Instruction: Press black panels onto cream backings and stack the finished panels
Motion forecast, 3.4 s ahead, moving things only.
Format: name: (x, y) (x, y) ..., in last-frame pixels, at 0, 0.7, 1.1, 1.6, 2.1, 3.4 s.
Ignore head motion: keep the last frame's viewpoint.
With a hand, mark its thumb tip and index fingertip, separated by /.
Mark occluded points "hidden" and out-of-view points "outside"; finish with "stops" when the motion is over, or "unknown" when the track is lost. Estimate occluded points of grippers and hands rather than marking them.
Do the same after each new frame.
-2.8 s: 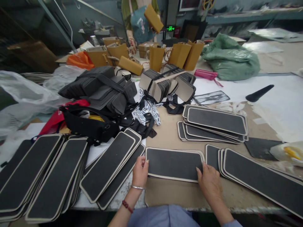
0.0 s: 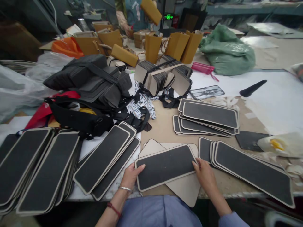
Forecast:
black panel with cream border: (166, 167) (167, 166) (166, 164) (164, 165) (171, 162) hidden
cream backing: (178, 183) (178, 183) (178, 183) (178, 183) (178, 183) (177, 170)
left hand: (145, 165)/(144, 162) (145, 162)/(143, 162) (144, 159)/(143, 160) (143, 158)/(142, 159) (144, 155)/(145, 152) (183, 168)/(180, 149)
right hand: (194, 161)/(195, 159) (193, 161)/(198, 167) (191, 161)/(196, 166) (191, 160)/(196, 165) (201, 162)/(204, 167) (252, 188)/(248, 193)

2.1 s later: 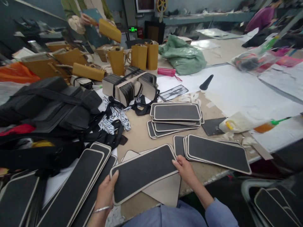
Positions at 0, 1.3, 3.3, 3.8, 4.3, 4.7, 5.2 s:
black panel: hidden hidden hidden hidden (153, 148) (144, 166) (144, 164)
cream backing: (161, 189) (151, 180) (128, 165) stops
left hand: (115, 175)/(117, 172) (158, 174)/(155, 154) (147, 124)/(151, 123) (123, 138)/(130, 136) (112, 159)/(115, 161) (114, 184)/(115, 189) (116, 182)/(117, 186)
right hand: (171, 162)/(176, 165) (214, 170)/(214, 176) unknown

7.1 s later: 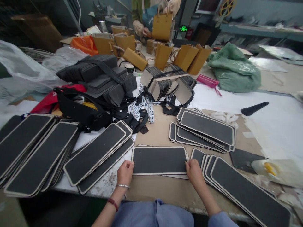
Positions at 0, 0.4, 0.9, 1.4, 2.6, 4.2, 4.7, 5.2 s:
black panel: (160, 160) (160, 160) (160, 159) (160, 159) (165, 158) hidden hidden (160, 163)
cream backing: (160, 160) (160, 160) (160, 160) (160, 160) (164, 144) hidden hidden (148, 172)
left hand: (133, 162)/(132, 167) (133, 162)/(132, 167) (132, 162)/(132, 166) (141, 160)/(139, 155) (158, 161)/(157, 148) unknown
right hand: (187, 162)/(188, 166) (187, 162)/(188, 166) (186, 162)/(186, 165) (186, 161)/(186, 165) (181, 150)/(182, 145) unknown

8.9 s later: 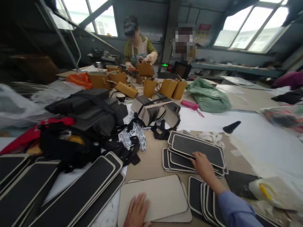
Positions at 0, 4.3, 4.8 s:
stack of cream-edged black panels: (215, 205) (235, 217) (238, 209)
left hand: (145, 220)/(150, 201) (209, 188)/(194, 185) unknown
right hand: (192, 158)/(192, 156) outside outside

